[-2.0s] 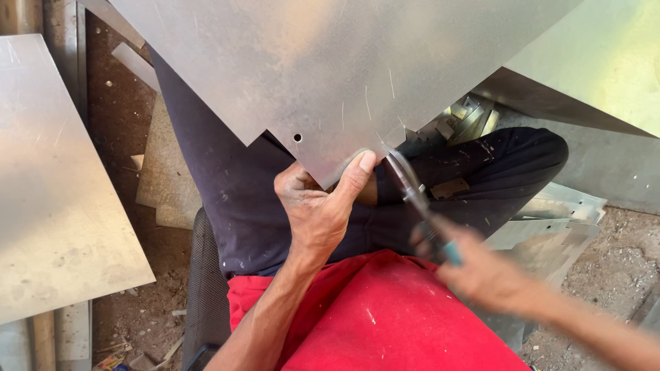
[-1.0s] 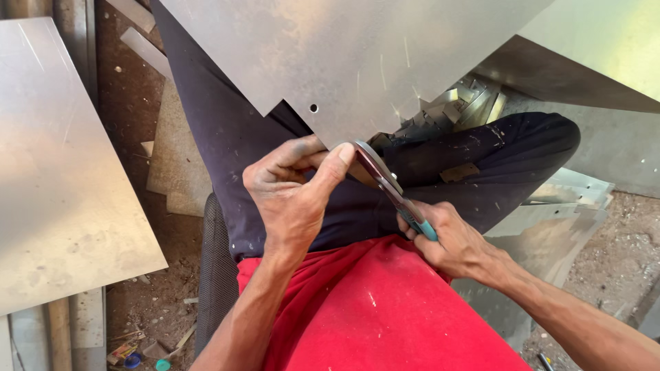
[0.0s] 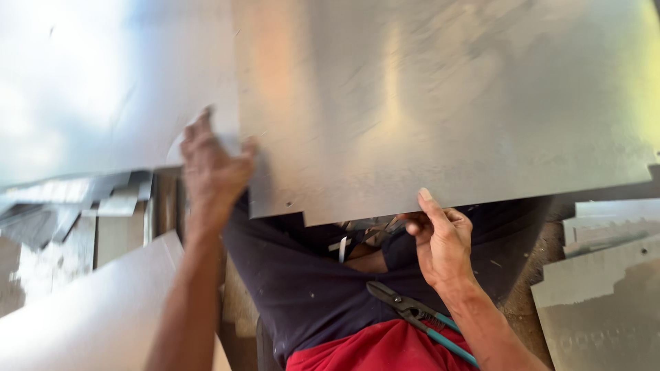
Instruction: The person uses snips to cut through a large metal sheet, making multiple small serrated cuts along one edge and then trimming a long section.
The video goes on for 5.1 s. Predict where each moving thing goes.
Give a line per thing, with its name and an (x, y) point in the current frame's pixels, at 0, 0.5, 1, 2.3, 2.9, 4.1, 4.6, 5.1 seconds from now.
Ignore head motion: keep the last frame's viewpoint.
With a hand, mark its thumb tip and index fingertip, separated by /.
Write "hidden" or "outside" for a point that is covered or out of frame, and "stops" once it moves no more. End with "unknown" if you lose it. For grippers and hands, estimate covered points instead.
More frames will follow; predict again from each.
tin snips with teal handles: (418, 314) (418, 314) (418, 314) (418, 314) (418, 314) (525, 331) (483, 260) (493, 259)
large metal sheet with serrated corner: (443, 103) (642, 138) outside hidden hidden hidden (527, 162) (527, 162)
large metal sheet with embossed circle: (108, 82) (108, 82) (108, 82) (362, 87) (348, 129) (289, 158) (326, 184) (338, 186)
left hand: (250, 135)/(214, 104) (461, 180)/(453, 194) (646, 63)/(631, 70) (518, 117)/(522, 126) (465, 224)/(465, 235) (351, 229)/(347, 226) (408, 256)/(415, 245) (381, 246)/(381, 242)
right hand: (428, 195)/(421, 209) outside outside outside (451, 270)/(447, 244) (520, 359)/(512, 346) (537, 306)/(499, 287) (543, 297)/(539, 291)

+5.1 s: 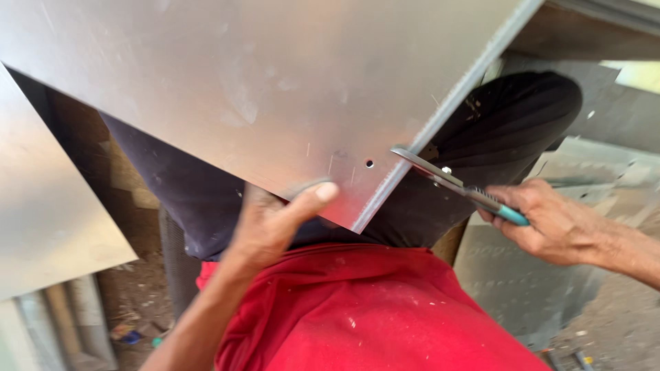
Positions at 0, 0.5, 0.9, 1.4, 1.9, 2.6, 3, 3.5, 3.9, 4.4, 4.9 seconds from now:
tin snips with teal handles: (459, 188) (459, 204) (459, 196) (461, 174) (482, 157) (456, 204) (545, 207) (508, 184) (524, 173) (460, 228) (382, 183)
large metal sheet with embossed circle: (268, 77) (317, 44) (331, 61) (314, 61) (308, 43) (299, 6) (338, 13) (397, 27) (391, 30) (265, 58) (234, 78)
left hand: (334, 183)/(332, 174) (434, 137)/(431, 126) (437, 149)/(434, 141) (425, 164)/(423, 162) (426, 168)/(424, 173) (449, 105)/(441, 96) (420, 170)/(409, 145) (504, 128)/(496, 120) (498, 133)/(491, 121) (344, 147)/(344, 151) (316, 174)/(300, 146)
right hand: (497, 226)/(493, 217) (405, 282)/(385, 247) (404, 268)/(395, 255) (410, 257)/(395, 243) (406, 234)/(396, 225) (406, 261)/(404, 253) (454, 259)/(443, 244) (417, 254)/(405, 245) (431, 245)/(422, 240) (477, 281)/(456, 245) (470, 225)/(439, 206)

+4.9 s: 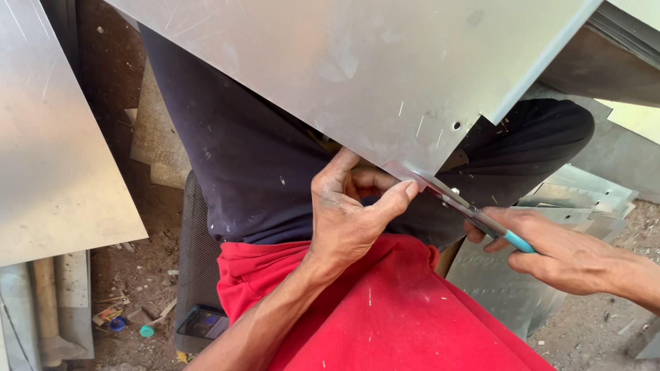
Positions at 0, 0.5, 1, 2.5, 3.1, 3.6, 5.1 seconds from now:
tin snips with teal handles: (469, 211) (452, 206) (458, 244) (491, 233) (487, 222) (492, 204) (549, 216)
large metal sheet with embossed circle: (356, 62) (337, 57) (341, 52) (445, 57) (411, 66) (390, 60) (383, 49)
left hand: (410, 185)/(398, 152) (401, 194)/(394, 165) (387, 190)/(390, 168) (432, 159)/(435, 150) (445, 149)/(452, 149) (436, 148)/(436, 137) (548, 145)/(546, 136)
right hand: (517, 267)/(484, 238) (492, 248)/(490, 242) (467, 287)/(460, 264) (449, 282)/(441, 269) (486, 286)/(463, 254) (504, 249)/(495, 241) (495, 262)/(487, 253)

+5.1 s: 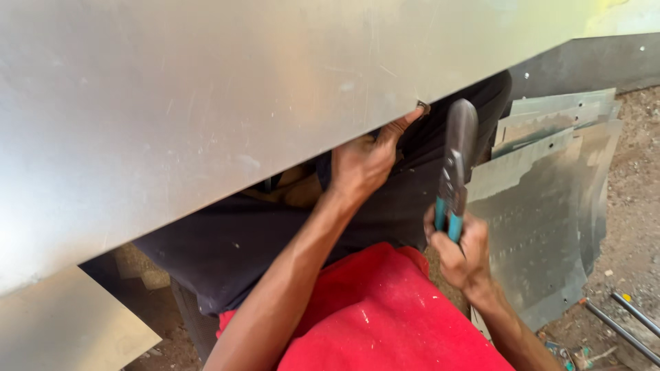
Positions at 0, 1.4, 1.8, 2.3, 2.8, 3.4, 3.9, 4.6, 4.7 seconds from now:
tin snips with teal handles: (454, 175) (264, 207) (340, 180) (376, 188) (420, 243) (403, 265) stops
large metal sheet with embossed circle: (227, 93) (11, 222) (90, 166) (170, 152) (146, 180) (155, 147) (123, 177) (212, 70) (203, 70)
small flat metal template: (394, 165) (394, 165) (394, 165) (394, 165) (394, 165) (393, 169) (392, 173) (421, 115) (414, 122)
left hand: (413, 115)/(413, 106) (115, 241)/(125, 226) (242, 173)/(252, 162) (338, 162)/(346, 150) (341, 154)/(334, 135) (96, 315)/(99, 265) (172, 263)/(184, 253) (353, 178)/(359, 193) (347, 182)/(351, 197)
right hand: (438, 235)/(431, 228) (331, 239)/(317, 222) (369, 250)/(353, 221) (371, 247)/(369, 237) (454, 281)/(461, 268) (359, 131)/(354, 128) (398, 184)/(388, 164) (441, 131)/(448, 109) (443, 133)/(434, 121)

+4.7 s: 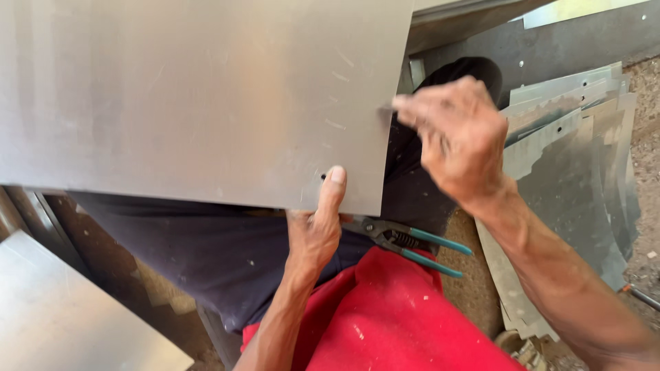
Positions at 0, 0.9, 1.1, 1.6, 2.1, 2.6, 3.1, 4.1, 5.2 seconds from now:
tin snips with teal handles: (400, 240) (400, 240) (400, 240) (381, 229) (445, 218) (445, 193) (415, 227) (268, 241) (361, 224)
large metal sheet with embossed circle: (196, 98) (196, 84) (169, 88) (250, 96) (304, 87) (302, 80) (186, 134) (147, 143) (115, 142)
small flat metal template: (388, 107) (405, 87) (396, 118) (377, 182) stops
left hand: (337, 171)/(344, 185) (341, 163)/(348, 178) (324, 155)/(324, 158) (313, 168)/(306, 160) (417, 142)/(418, 142) (418, 136)/(422, 137) (194, 194)/(197, 193) (194, 245)/(201, 249) (183, 245)/(152, 234)
right hand: (410, 109)/(396, 100) (416, 82)/(413, 70) (398, 200)/(383, 191) (433, 255)/(436, 239) (454, 285)/(433, 260) (444, 249)/(438, 246) (439, 250)/(434, 244) (306, 275)/(315, 261) (397, 235)/(382, 231)

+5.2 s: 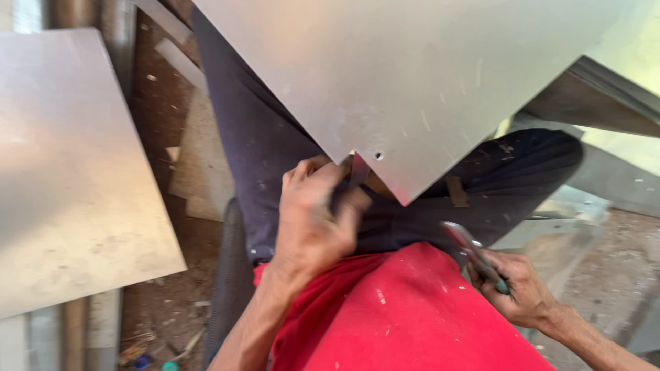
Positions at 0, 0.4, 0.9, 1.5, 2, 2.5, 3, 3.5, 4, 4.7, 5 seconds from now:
tin snips with teal handles: (474, 258) (460, 217) (429, 182) (509, 259) (523, 248) (513, 246) (461, 175) (452, 167) (407, 187) (439, 174) (402, 201)
large metal sheet with embossed circle: (397, 67) (382, 83) (360, 95) (486, 87) (540, 108) (495, 96) (357, 58) (343, 58) (328, 55) (348, 53) (345, 55)
left hand: (366, 193)/(349, 166) (347, 188)/(353, 175) (323, 191)/(325, 170) (556, 202)/(552, 199) (582, 202)/(580, 198) (547, 213)/(546, 208) (389, 139)/(387, 130) (371, 137)/(376, 127) (379, 140)/(375, 134) (369, 139)/(367, 134) (379, 140)/(373, 138)
right hand: (487, 282)/(476, 271) (492, 262)/(459, 236) (475, 210)/(472, 208) (482, 306)/(469, 274) (504, 285)/(489, 265) (480, 283)/(475, 269) (491, 230)/(459, 202) (487, 205)/(480, 201) (413, 248)/(402, 230) (472, 217)/(465, 212) (404, 268)/(394, 249)

